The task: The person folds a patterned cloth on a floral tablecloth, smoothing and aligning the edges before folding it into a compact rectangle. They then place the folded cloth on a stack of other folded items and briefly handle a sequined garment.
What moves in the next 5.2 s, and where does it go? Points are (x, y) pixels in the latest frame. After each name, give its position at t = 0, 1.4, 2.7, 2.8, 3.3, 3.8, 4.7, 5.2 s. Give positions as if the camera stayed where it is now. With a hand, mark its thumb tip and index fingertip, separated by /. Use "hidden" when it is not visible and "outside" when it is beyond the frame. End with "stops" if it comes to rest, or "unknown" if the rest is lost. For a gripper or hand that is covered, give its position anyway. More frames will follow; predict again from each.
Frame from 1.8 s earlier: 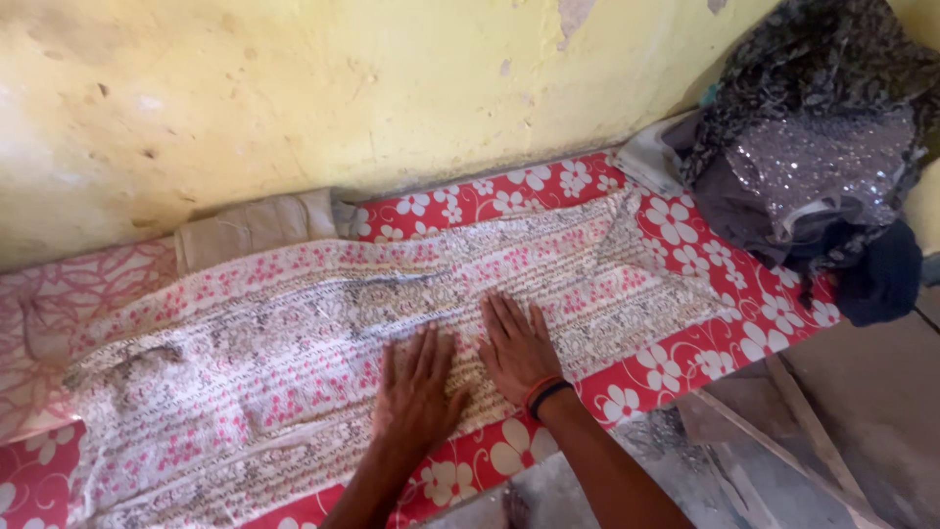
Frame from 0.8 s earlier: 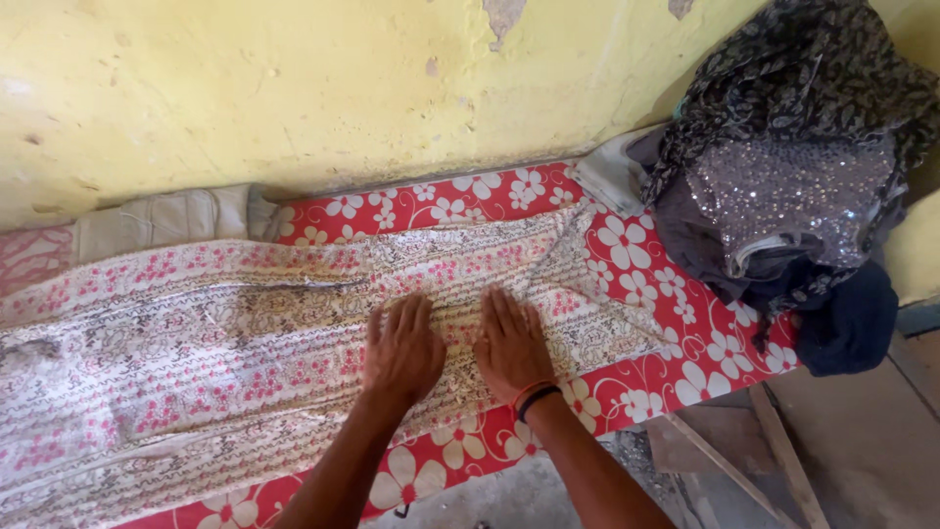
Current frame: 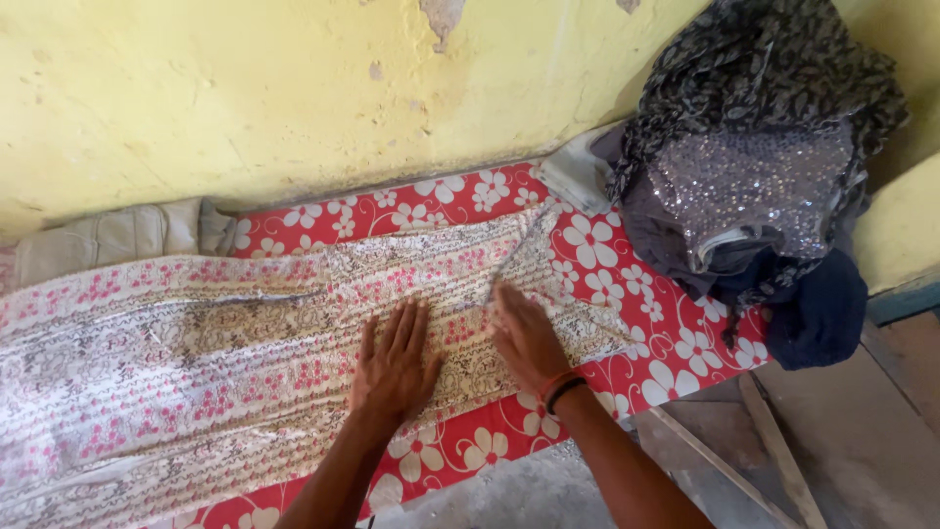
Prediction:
left hand: (442, 351)/(422, 302) (445, 349)/(423, 298) (447, 303)/(425, 254) (448, 304)/(425, 255) (428, 308)/(418, 262) (382, 326)/(352, 285) (15, 353)/(1, 370) outside
right hand: (493, 326)/(502, 285) (551, 309)/(564, 270) (508, 246)/(521, 211) (482, 263)/(489, 232) (427, 296)/(436, 261) (417, 324)/(416, 283) outside outside

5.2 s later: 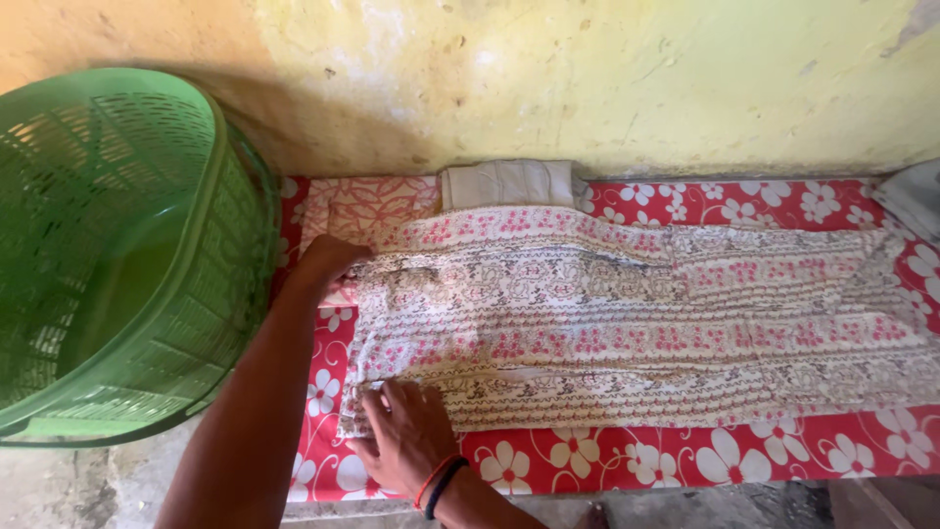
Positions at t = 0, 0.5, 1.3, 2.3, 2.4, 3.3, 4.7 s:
cream and pink patterned garment: (617, 323) (621, 322) (638, 320) (683, 332) (680, 326) (680, 326) (672, 325)
left hand: (372, 253)/(363, 258) (374, 244)/(363, 238) (393, 223)/(381, 196) (493, 227)/(488, 214) (475, 277)/(457, 265) (460, 419)/(442, 388) (472, 214)/(444, 226)
right hand: (353, 439)/(370, 394) (376, 405)/(378, 389) (399, 384)/(407, 366) (580, 406)/(593, 398) (600, 398)/(616, 376) (522, 237)/(528, 205) (463, 401)/(487, 381)

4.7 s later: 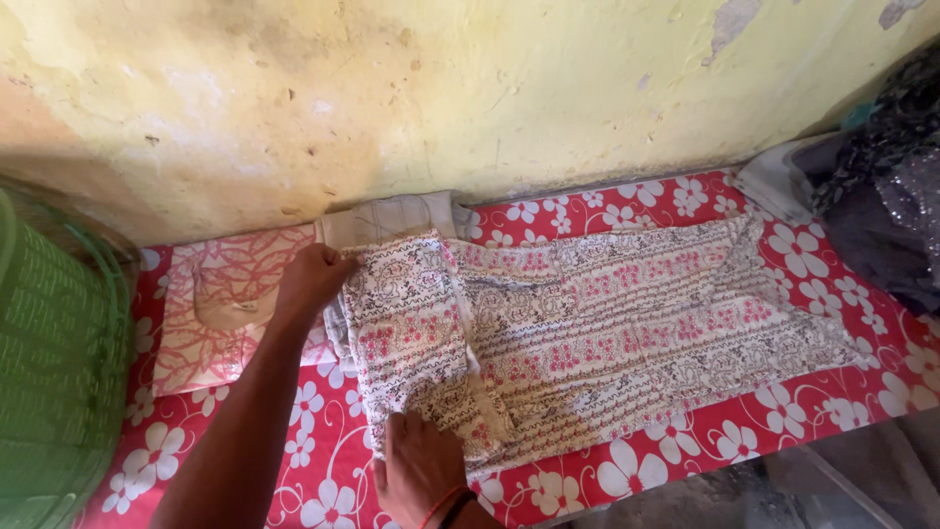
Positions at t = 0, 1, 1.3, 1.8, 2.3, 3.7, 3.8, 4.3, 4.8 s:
cream and pink patterned garment: (573, 335) (626, 334) (641, 320) (654, 324) (647, 325) (639, 316) (639, 316) (652, 310) (628, 309)
left hand: (361, 260)/(334, 277) (429, 201)/(429, 202) (550, 180)/(547, 182) (613, 225)/(606, 211) (627, 219)/(617, 214) (555, 265)/(537, 224) (543, 262)/(527, 221) (515, 247)/(493, 248) (493, 210)/(479, 194)
right hand: (375, 461)/(398, 434) (475, 441)/(462, 421) (650, 390)/(624, 359) (688, 377)/(687, 384) (701, 380)/(699, 375) (626, 335)/(643, 291) (624, 335)/(643, 291) (547, 413)/(572, 385) (542, 413)/(546, 397)

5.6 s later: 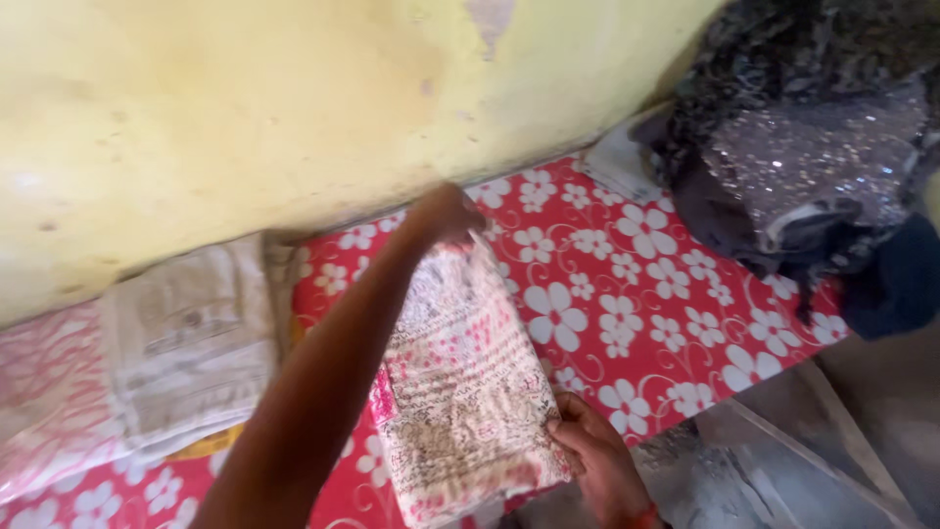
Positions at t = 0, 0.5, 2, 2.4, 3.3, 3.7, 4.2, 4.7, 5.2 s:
cream and pink patterned garment: (463, 379) (483, 377) (492, 379) (491, 376) (472, 368) (468, 361) (452, 340) stops
left hand: (482, 226)/(478, 227) (502, 254)/(502, 242) (431, 432)/(378, 402) (432, 445)/(411, 434) (376, 331)/(365, 333) (373, 329)/(369, 317) (352, 352)/(312, 304) (441, 361)/(398, 311) (425, 312)/(395, 272)
right hand: (550, 416)/(536, 407) (569, 416)/(574, 407) (452, 291)/(448, 254) (448, 301)/(467, 274) (550, 336)/(566, 315) (520, 308)/(531, 277) (521, 293)/(535, 251) (453, 324)/(459, 275) (467, 281)/(471, 241)

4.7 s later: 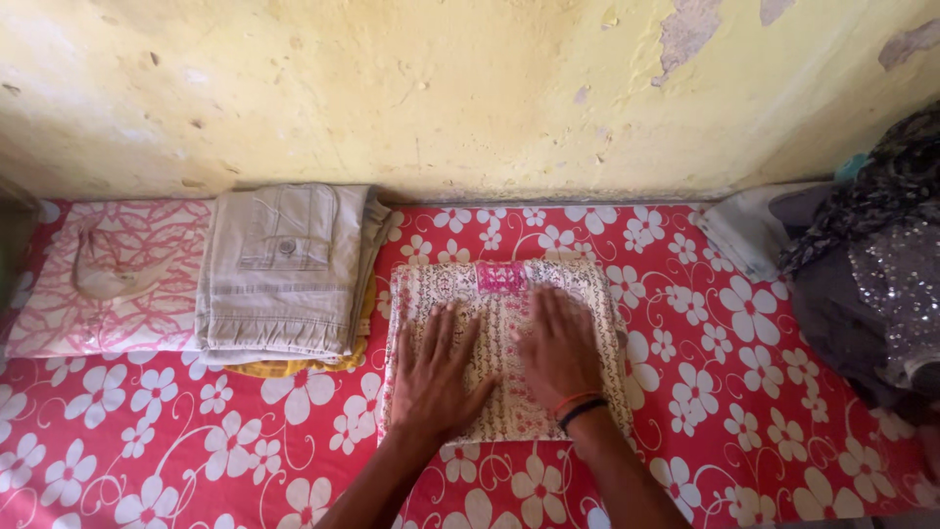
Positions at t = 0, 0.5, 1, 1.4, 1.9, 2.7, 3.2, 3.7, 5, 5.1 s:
left hand: (503, 370)/(479, 307) (498, 313)/(480, 263) (502, 313)/(476, 266) (490, 358)/(466, 307) (494, 361)/(463, 308) (490, 360)/(474, 310) (493, 357)/(473, 309) (485, 353)/(470, 305) stops
right hand: (517, 332)/(539, 286) (543, 294)/(559, 255) (549, 294)/(560, 255) (549, 291)/(559, 251) (544, 354)/(562, 307) (550, 349)/(566, 304) (551, 349)/(567, 306) (556, 345)/(565, 304) (565, 346)/(562, 305) (567, 346)/(563, 304)

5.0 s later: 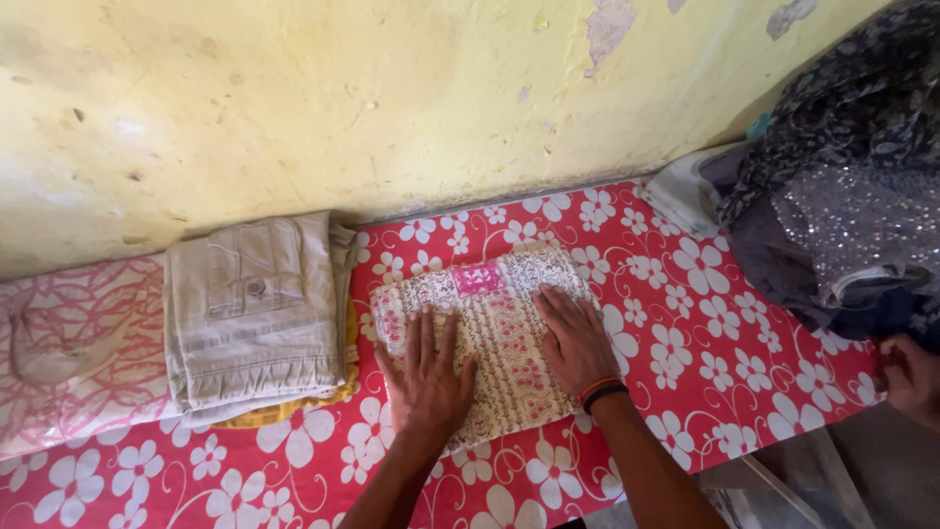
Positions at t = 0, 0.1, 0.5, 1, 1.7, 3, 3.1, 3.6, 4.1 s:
cream and pink patterned garment: (489, 347) (489, 347) (489, 347) (489, 347) (489, 347) (489, 347) (500, 351) (496, 351) (500, 265)
left hand: (473, 355)/(449, 310) (473, 357)/(450, 313) (476, 355)/(452, 311) (476, 356)/(452, 312) (474, 317)/(450, 272) (440, 292)/(425, 272) (419, 293)/(409, 281) (406, 312)/(398, 279) (395, 253)/(402, 221)
right hand: (550, 330)/(540, 292) (552, 329)/(541, 291) (554, 328)/(542, 293) (556, 330)/(541, 295) (548, 329)/(548, 289) (526, 275)/(530, 242) (524, 281)/(524, 249) (542, 296)/(534, 262) (596, 234)/(584, 203)

